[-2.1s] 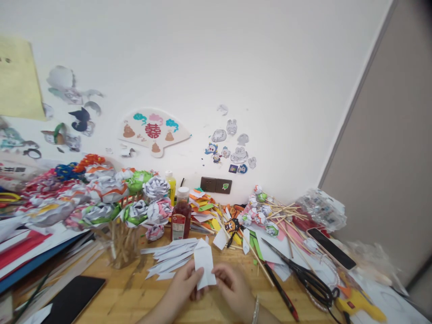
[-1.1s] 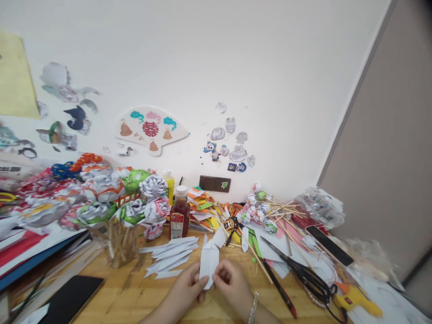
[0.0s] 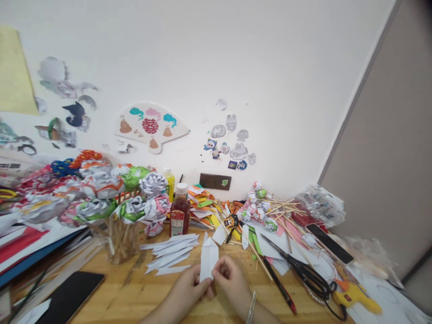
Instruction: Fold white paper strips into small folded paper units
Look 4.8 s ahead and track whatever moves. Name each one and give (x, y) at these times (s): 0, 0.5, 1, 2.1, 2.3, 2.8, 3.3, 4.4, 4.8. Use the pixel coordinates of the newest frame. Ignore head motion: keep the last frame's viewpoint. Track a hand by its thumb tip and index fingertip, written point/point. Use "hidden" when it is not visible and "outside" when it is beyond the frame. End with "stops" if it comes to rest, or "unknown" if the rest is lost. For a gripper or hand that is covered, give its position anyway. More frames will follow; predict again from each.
white folded paper: (209, 261) (209, 262) (205, 256) (213, 272) (209, 281) (216, 290) (216, 291) (218, 298) (219, 300)
left hand: (216, 277)/(216, 280) (214, 281)/(215, 273) (210, 270)/(208, 269) (207, 261)/(203, 262) (205, 261)/(204, 264) (213, 270)/(206, 282) (213, 274)/(202, 281) (213, 271)/(207, 285) (215, 274)/(207, 285)
right hand: (215, 272)/(216, 273) (215, 274)/(216, 266) (224, 256)/(223, 252) (218, 270)/(214, 267) (218, 266)/(210, 271) (214, 270)/(212, 267) (214, 270)/(212, 268) (214, 272)/(211, 273) (212, 271)/(213, 277)

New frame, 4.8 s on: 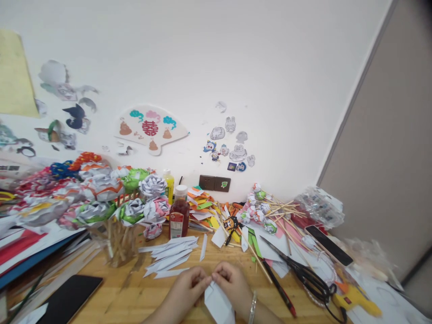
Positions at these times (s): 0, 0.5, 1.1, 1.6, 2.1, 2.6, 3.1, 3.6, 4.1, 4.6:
white folded paper: (219, 303) (218, 302) (218, 303) (218, 302) (217, 302) (217, 299) (218, 300) (218, 304) (218, 298) (214, 284)
left hand: (215, 276)/(206, 288) (214, 280)/(204, 289) (209, 287)/(206, 292) (208, 285)/(208, 291) (208, 279)/(207, 290) (210, 279)/(207, 294) (208, 281)/(207, 294) (212, 286)/(208, 293) (213, 278)/(207, 287) (211, 273)/(203, 285)
right hand: (212, 274)/(213, 280) (213, 274)/(213, 279) (215, 275)/(212, 282) (215, 278)/(212, 284) (213, 278)/(212, 285) (213, 275)/(212, 285) (214, 277)/(211, 285) (213, 281)/(210, 275) (215, 274)/(213, 269) (217, 269)/(214, 264)

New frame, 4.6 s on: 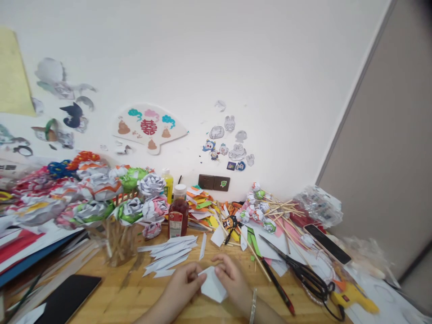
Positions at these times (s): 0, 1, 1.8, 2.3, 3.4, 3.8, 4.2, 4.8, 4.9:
white folded paper: (213, 283) (208, 268) (206, 284) (207, 284) (208, 276) stops
left hand: (210, 272)/(202, 284) (202, 261)/(204, 257) (208, 273)/(206, 273) (208, 271)/(206, 271) (207, 268)/(210, 262) (205, 266)/(209, 262) (205, 267)/(206, 266) stops
right hand: (216, 268)/(213, 263) (219, 261)/(217, 257) (213, 275)/(212, 273) (211, 274)/(212, 271) (218, 265)/(212, 265) (217, 264)/(216, 261) (217, 264)/(218, 265) stops

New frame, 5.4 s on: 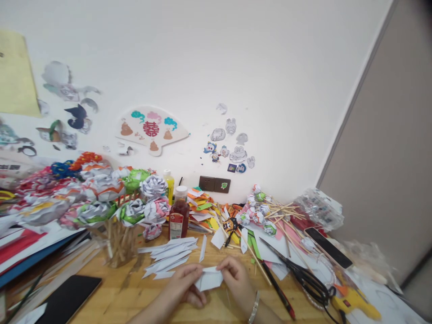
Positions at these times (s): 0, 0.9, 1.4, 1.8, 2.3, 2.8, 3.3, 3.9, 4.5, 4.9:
left hand: (206, 268)/(208, 275) (204, 269)/(210, 270) (205, 269)/(210, 267) (204, 270)/(212, 280) (208, 272)/(213, 284) (207, 271)/(215, 282) (210, 274)/(214, 284) (211, 278)/(211, 285) (209, 272)/(206, 281) (210, 275)/(207, 285)
right hand: (222, 269)/(219, 272) (224, 268)/(220, 271) (223, 267)/(220, 270) (224, 274)/(217, 277) (224, 274)/(216, 277) (225, 273)/(218, 276) (223, 270)/(218, 275) (216, 272)/(215, 272) (217, 279)/(213, 270) (216, 271)/(214, 276)

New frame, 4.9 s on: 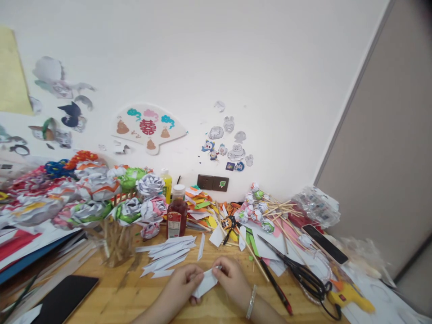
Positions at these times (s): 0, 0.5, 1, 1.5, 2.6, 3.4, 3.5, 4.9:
white folded paper: (206, 283) (207, 280) (210, 272) (211, 272) (205, 290) (210, 272) (209, 271) (203, 264)
left hand: (208, 273)/(205, 283) (209, 272)/(204, 283) (205, 267)/(200, 279) (205, 267)/(201, 281) (207, 277)/(204, 284) (205, 269)/(203, 280) (205, 267)/(201, 279) (200, 261)/(197, 266)
right hand: (214, 269)/(212, 274) (215, 264)/(215, 271) (220, 257)/(219, 261) (221, 255)/(222, 263) (212, 281)/(208, 279) (219, 259)/(218, 259) (220, 258)/(218, 258) (212, 275)/(213, 268)

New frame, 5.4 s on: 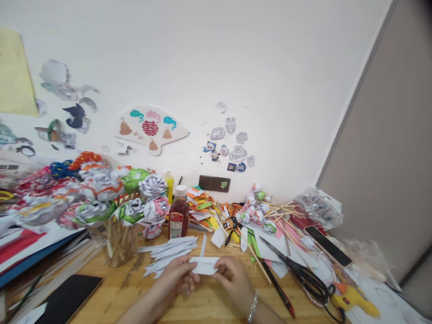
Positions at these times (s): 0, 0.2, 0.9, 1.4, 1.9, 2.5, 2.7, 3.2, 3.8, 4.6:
white folded paper: (205, 265) (205, 264) (205, 263) (207, 262) (210, 258) (209, 259) (211, 259) (210, 260) (210, 263) (214, 266)
left hand: (200, 261)/(198, 266) (201, 262)/(197, 266) (202, 262)/(199, 266) (203, 261)/(201, 266) (204, 265)/(199, 263) (204, 265)/(200, 271) (204, 265)/(200, 269) (206, 265)/(198, 266) (206, 265)/(195, 259) (207, 269)/(199, 264)
right hand: (215, 276)/(214, 270) (216, 271)/(213, 271) (220, 264)/(217, 264) (220, 268)/(216, 268) (222, 263)/(220, 263) (220, 264)/(222, 265) (219, 265)/(222, 266) (219, 264)/(224, 261) (218, 265)/(226, 256) (215, 269)/(220, 255)

